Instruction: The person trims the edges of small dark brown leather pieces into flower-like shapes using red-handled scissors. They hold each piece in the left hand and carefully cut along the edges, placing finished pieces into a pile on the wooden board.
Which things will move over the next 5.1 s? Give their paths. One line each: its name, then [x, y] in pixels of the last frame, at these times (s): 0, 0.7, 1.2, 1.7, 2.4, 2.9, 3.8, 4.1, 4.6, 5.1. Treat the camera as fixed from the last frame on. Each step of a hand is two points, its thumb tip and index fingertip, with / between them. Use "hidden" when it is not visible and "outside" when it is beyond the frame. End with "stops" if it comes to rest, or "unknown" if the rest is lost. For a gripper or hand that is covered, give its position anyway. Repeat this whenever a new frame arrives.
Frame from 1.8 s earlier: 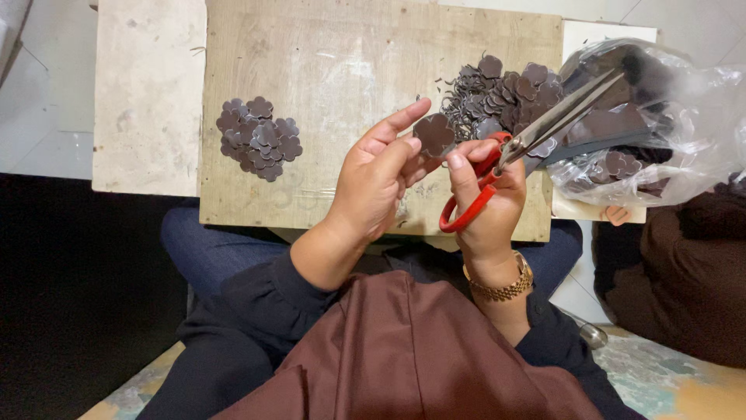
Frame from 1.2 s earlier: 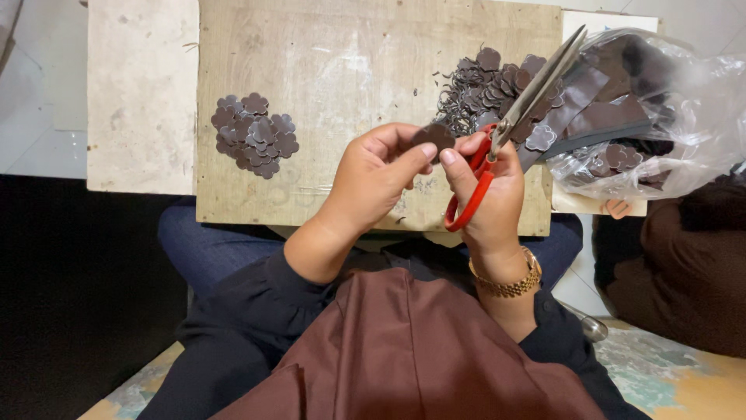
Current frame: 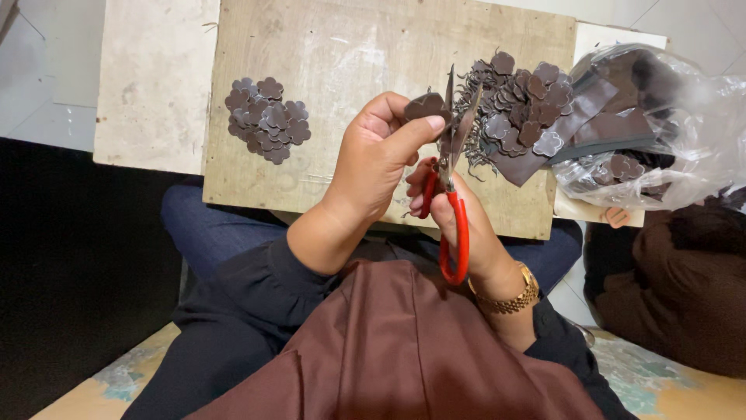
dark brown leather flower piece: [428, 112] [438, 120] [440, 118] [438, 116] [431, 120] [428, 128] [430, 133] stops
left hand: [435, 120]/[423, 120] [433, 124]/[435, 118] [437, 124]/[437, 118] [435, 123]/[434, 114] [428, 124]/[408, 93] [426, 135]/[407, 104] [428, 139]/[409, 112] [429, 137]/[408, 113] [431, 144]/[414, 120] [427, 139]/[420, 125]
right hand: [442, 199]/[415, 171] [447, 206]/[419, 177] [455, 196]/[422, 187] [457, 191]/[431, 204] [449, 200]/[430, 207] [445, 203]/[426, 206] [445, 204]/[417, 200] [446, 197]/[422, 204] [443, 205]/[413, 202] [447, 207]/[410, 187]

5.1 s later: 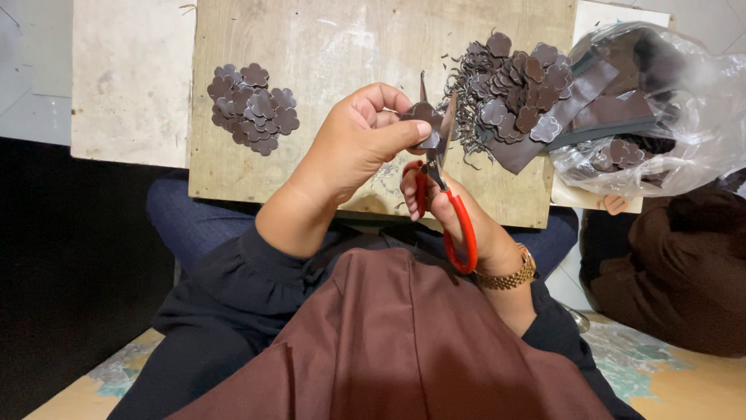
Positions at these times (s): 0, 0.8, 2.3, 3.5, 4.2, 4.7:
dark brown leather flower piece: [422, 124] [420, 131] [426, 127] [411, 120] [403, 114] [404, 105]
left hand: [420, 127]/[413, 112] [419, 135]/[413, 129] [423, 128]/[418, 121] [411, 119]/[416, 119] [408, 112]/[407, 108] [404, 119]/[405, 107]
right hand: [442, 197]/[404, 177] [437, 194]/[404, 184] [442, 175]/[419, 191] [434, 178]/[425, 197] [432, 180]/[425, 202] [428, 189]/[405, 195]

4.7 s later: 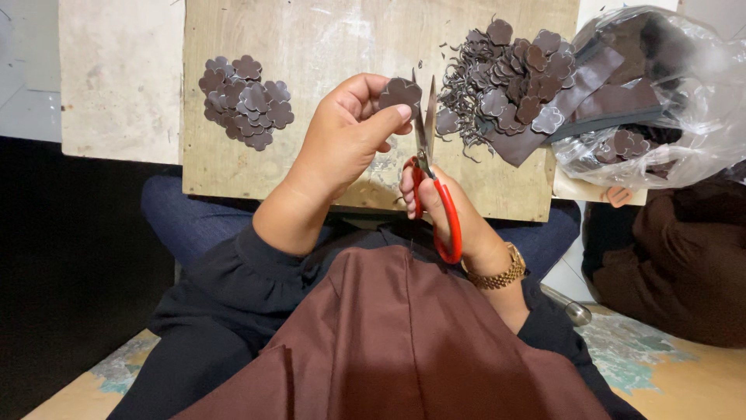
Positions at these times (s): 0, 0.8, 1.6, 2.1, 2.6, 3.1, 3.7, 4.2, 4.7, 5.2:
dark brown leather flower piece: [401, 97] [413, 99] [411, 105] [411, 106] [406, 108] [405, 113] [408, 119] stops
left hand: [401, 111]/[402, 99] [417, 109]/[410, 101] [411, 117]/[402, 92] [412, 118]/[403, 93] [406, 120]/[394, 82] [404, 126]/[392, 88] [408, 130]/[394, 94] [403, 129]/[394, 95] [405, 134]/[398, 107] [406, 132]/[393, 106]
right hand: [426, 183]/[404, 190] [425, 168]/[406, 186] [428, 185]/[402, 187] [429, 181]/[409, 196] [428, 183]/[413, 198] [428, 188]/[405, 193] [427, 191]/[402, 191] [425, 186]/[405, 193] [427, 197]/[396, 174] [429, 200]/[398, 183]

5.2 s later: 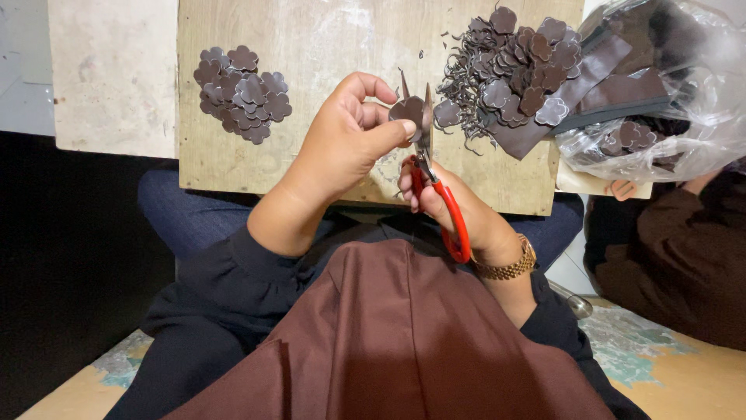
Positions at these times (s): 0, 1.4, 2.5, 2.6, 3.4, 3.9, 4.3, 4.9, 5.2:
red-handled scissors: [423, 161] [428, 160] [429, 159] [427, 158] [433, 149] [422, 152] stops
dark brown leather flower piece: [408, 117] [415, 123] [422, 127] [421, 126] [406, 119] [405, 122] [406, 119] [393, 116] [396, 116]
left hand: [407, 124]/[393, 98] [414, 129]/[407, 128] [416, 126]/[410, 121] [416, 126]/[410, 122] [403, 116]/[404, 107] [406, 116]/[407, 121] [406, 112]/[407, 117] [398, 114]/[400, 118] [402, 114]/[401, 120]
right hand: [430, 194]/[398, 177] [438, 182]/[403, 175] [437, 175]/[408, 182] [435, 174]/[408, 180] [438, 170]/[420, 188] [425, 177]/[406, 187] [423, 172]/[414, 192] [425, 179]/[402, 188] [419, 179]/[403, 188]

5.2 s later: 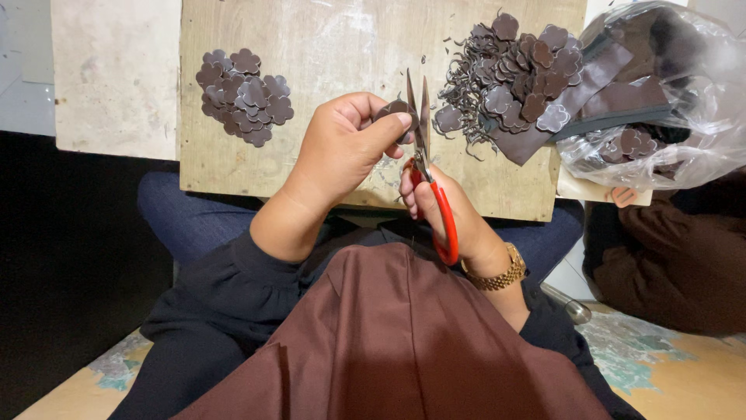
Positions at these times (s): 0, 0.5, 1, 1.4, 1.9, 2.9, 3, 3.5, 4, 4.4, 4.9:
left hand: [403, 119]/[402, 124] [405, 115]/[405, 123] [404, 119]/[401, 106] [405, 121]/[402, 108] [405, 121]/[400, 107] [411, 123]/[410, 133] [412, 122]/[412, 132] [407, 119]/[412, 125] [400, 118]/[407, 126] [395, 122]/[399, 131] [396, 132]/[389, 146]

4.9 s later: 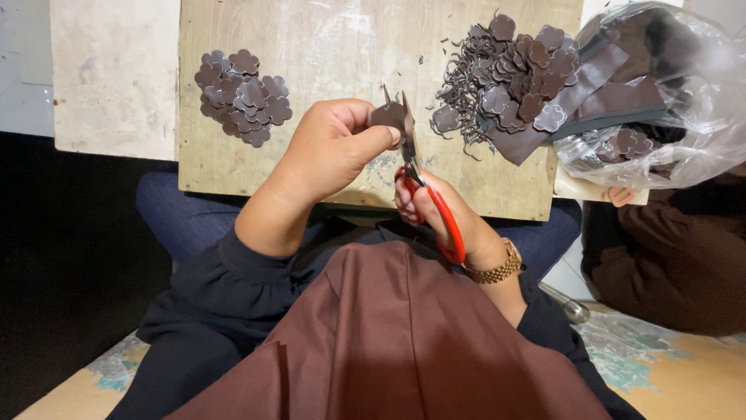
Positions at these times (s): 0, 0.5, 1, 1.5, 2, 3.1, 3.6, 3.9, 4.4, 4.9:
red-handled scissors: [410, 166] [410, 166] [412, 167] [414, 166] [415, 166] [428, 170] stops
dark brown leather flower piece: [389, 121] [389, 122] [393, 125] [394, 125] [396, 126] [415, 131] [417, 130] [406, 128] [414, 139] [415, 135]
left hand: [394, 132]/[387, 146] [393, 132]/[397, 141] [398, 136]/[402, 143] [399, 130]/[400, 131] [397, 133]/[402, 133] [416, 133]/[415, 145] [414, 135]/[414, 146] [412, 134]/[406, 128] [412, 139]/[415, 139] [414, 134]/[416, 133]
right hand: [422, 192]/[399, 197] [422, 191]/[396, 193] [424, 191]/[401, 198] [421, 193]/[401, 197] [422, 187]/[403, 196] [444, 193]/[395, 181] [437, 194]/[397, 176] [429, 190]/[395, 178] [440, 197]/[398, 181] [434, 187]/[402, 181]

